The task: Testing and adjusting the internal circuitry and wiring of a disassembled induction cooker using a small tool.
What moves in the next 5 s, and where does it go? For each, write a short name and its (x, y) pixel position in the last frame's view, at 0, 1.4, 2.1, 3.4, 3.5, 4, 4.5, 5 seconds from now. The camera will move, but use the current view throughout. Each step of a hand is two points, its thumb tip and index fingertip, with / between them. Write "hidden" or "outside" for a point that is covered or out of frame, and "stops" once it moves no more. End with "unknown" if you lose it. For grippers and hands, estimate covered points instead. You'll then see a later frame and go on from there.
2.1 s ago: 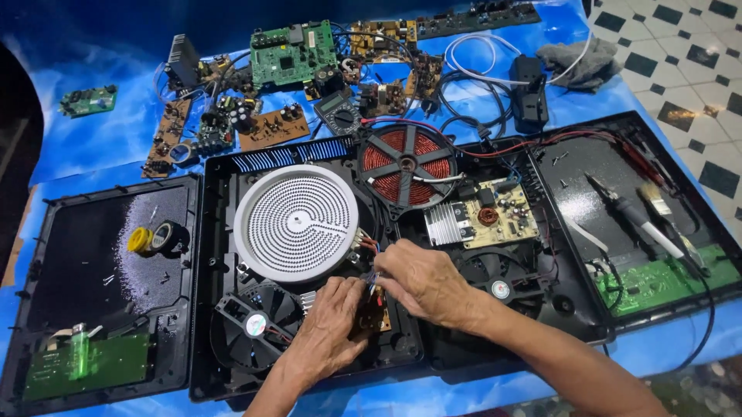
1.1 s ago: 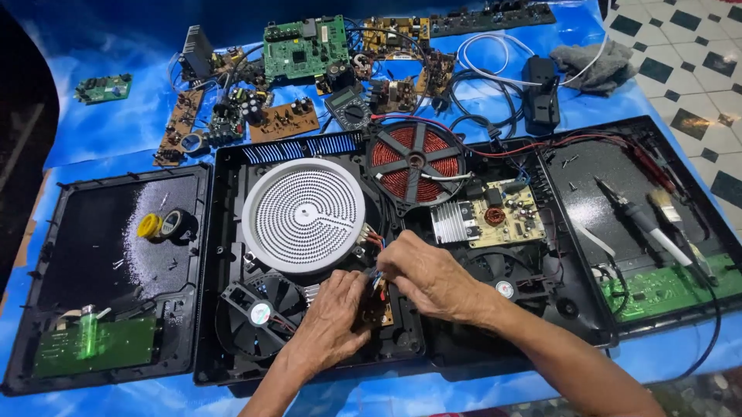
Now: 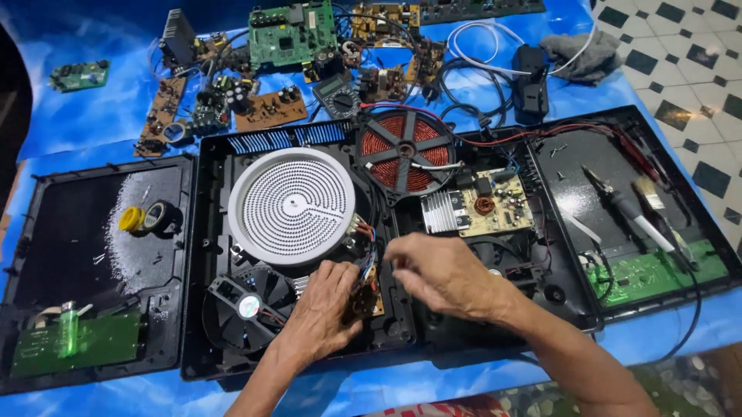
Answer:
clear-handled tester screwdriver: (394, 264) (463, 300) (459, 274) (437, 250) (432, 266) (406, 278) (393, 276) (393, 272)
left hand: (359, 325)/(358, 274) (391, 292)/(393, 290) (347, 280)/(354, 284) (164, 270)/(163, 261) (269, 293)/(269, 279) (331, 324)/(331, 271) stops
right hand: (398, 272)/(388, 253) (443, 301)/(445, 284) (469, 261)/(492, 244) (446, 248)/(460, 237) (435, 262)/(436, 257) (408, 285)/(405, 264) (403, 284)/(399, 264) (404, 281)/(400, 261)

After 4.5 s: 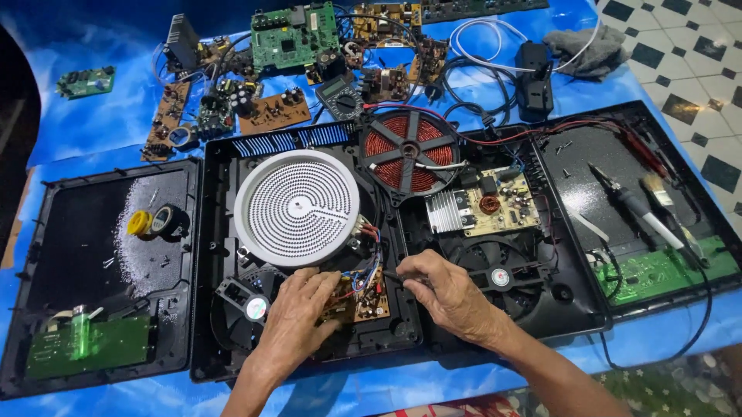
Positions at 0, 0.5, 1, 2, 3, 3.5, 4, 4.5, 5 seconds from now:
clear-handled tester screwdriver: (398, 278) (397, 274) (393, 278) (374, 273) (412, 248) (378, 296) (382, 318) (385, 321) (390, 311)
right hand: (407, 286)/(403, 266) (408, 283)/(404, 264) (400, 288)/(395, 271) (379, 274)/(382, 261) (400, 254)/(401, 241) (388, 292)/(376, 286) (394, 331)/(387, 334) (403, 329)/(397, 337) (394, 318)/(393, 302)

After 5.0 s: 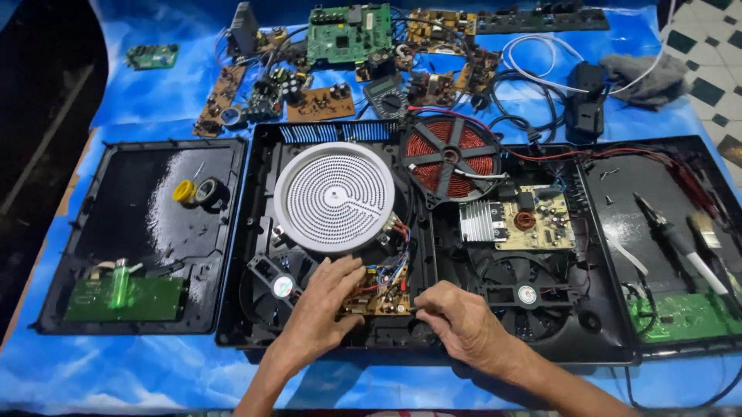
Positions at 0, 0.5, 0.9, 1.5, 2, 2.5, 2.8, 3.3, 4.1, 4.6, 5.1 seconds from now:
clear-handled tester screwdriver: (415, 309) (416, 311) (415, 312) (414, 319) (415, 331) (412, 323) (408, 324) (449, 331) (608, 349) (694, 341) (628, 224)
left hand: (361, 318)/(366, 266) (340, 317)/(326, 277) (337, 308)/(328, 275) (319, 300)/(336, 282) (336, 315)/(337, 286) (333, 307)/(335, 286) (335, 307)/(334, 288) (340, 308)/(333, 290) (345, 307)/(337, 284) (400, 322)/(396, 298) (454, 306)/(439, 289)
right hand: (418, 317)/(420, 300) (422, 320)/(421, 301) (423, 318)/(425, 304) (420, 324)/(421, 311) (419, 330)/(420, 324) (418, 329)/(419, 313) (407, 335)/(411, 316) (432, 329)/(431, 312) (593, 335)/(610, 337) (682, 330)/(700, 330) (619, 224)/(627, 213)

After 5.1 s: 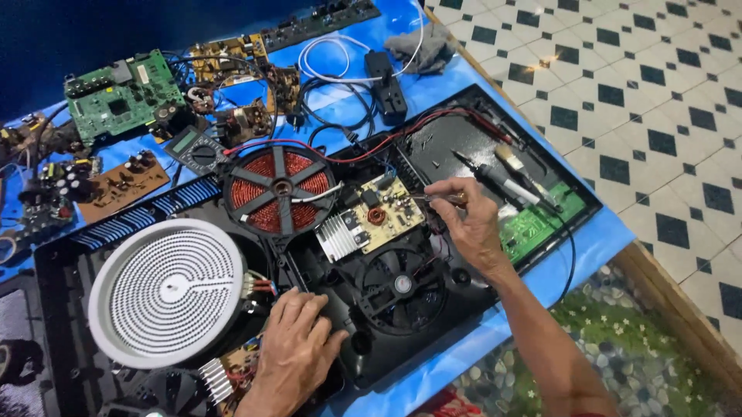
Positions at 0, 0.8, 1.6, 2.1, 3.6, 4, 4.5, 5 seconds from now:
clear-handled tester screwdriver: (442, 197) (425, 171) (409, 169) (411, 170) (393, 272) (448, 231) (416, 226) (405, 229)
left hand: (347, 335)/(324, 328) (356, 313)/(333, 329) (373, 293)/(354, 249) stops
right hand: (436, 199)/(437, 187) (425, 186)/(427, 185) (390, 187)/(391, 187) (394, 188)/(397, 188) (371, 266)/(383, 260) (429, 221)/(427, 234) (399, 234)/(399, 226) (400, 232)/(393, 225)

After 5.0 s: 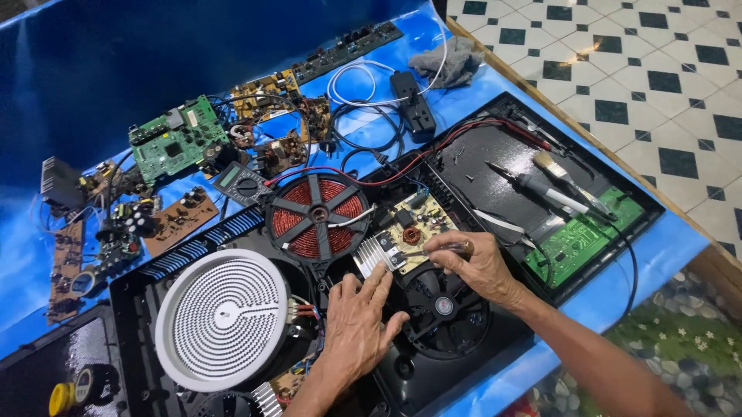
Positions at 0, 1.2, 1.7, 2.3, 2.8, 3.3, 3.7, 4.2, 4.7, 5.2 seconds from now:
clear-handled tester screwdriver: (438, 250) hidden hidden (418, 229) (422, 204) (413, 213) (412, 220) (418, 222) stops

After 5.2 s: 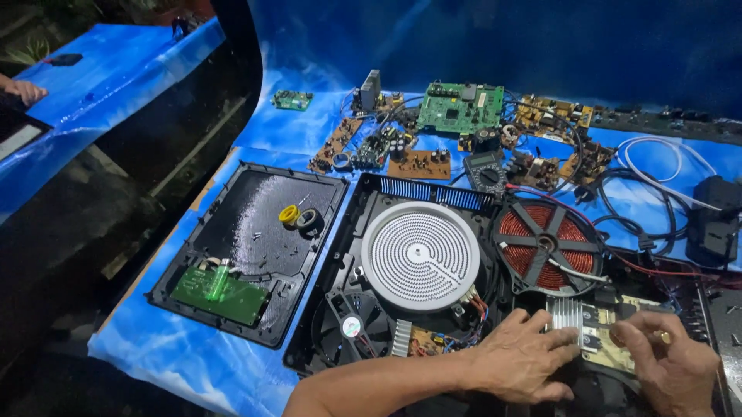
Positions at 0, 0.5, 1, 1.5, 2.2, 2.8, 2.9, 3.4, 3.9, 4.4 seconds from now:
clear-handled tester screwdriver: (650, 335) (646, 336) (657, 343) (644, 339) (650, 335) (649, 338) (646, 336) (630, 333) (620, 333) (624, 329)
left hand: (571, 395)/(580, 347) (569, 394)/(579, 346) (573, 397)/(579, 348) (571, 395)/(578, 348) (588, 370)/(582, 341) (598, 340)/(597, 327) (597, 340)/(598, 328) (600, 345)/(595, 336) (591, 348)/(590, 334) (600, 344)/(604, 325)
right hand: (621, 334)/(633, 317) (615, 330)/(630, 325) (627, 333)/(634, 328) (618, 333)/(628, 327) (630, 325)/(637, 323) (624, 329)/(637, 325) (622, 328)/(634, 326) (610, 335)/(619, 324) (610, 336)/(614, 314) (607, 331)/(632, 312)

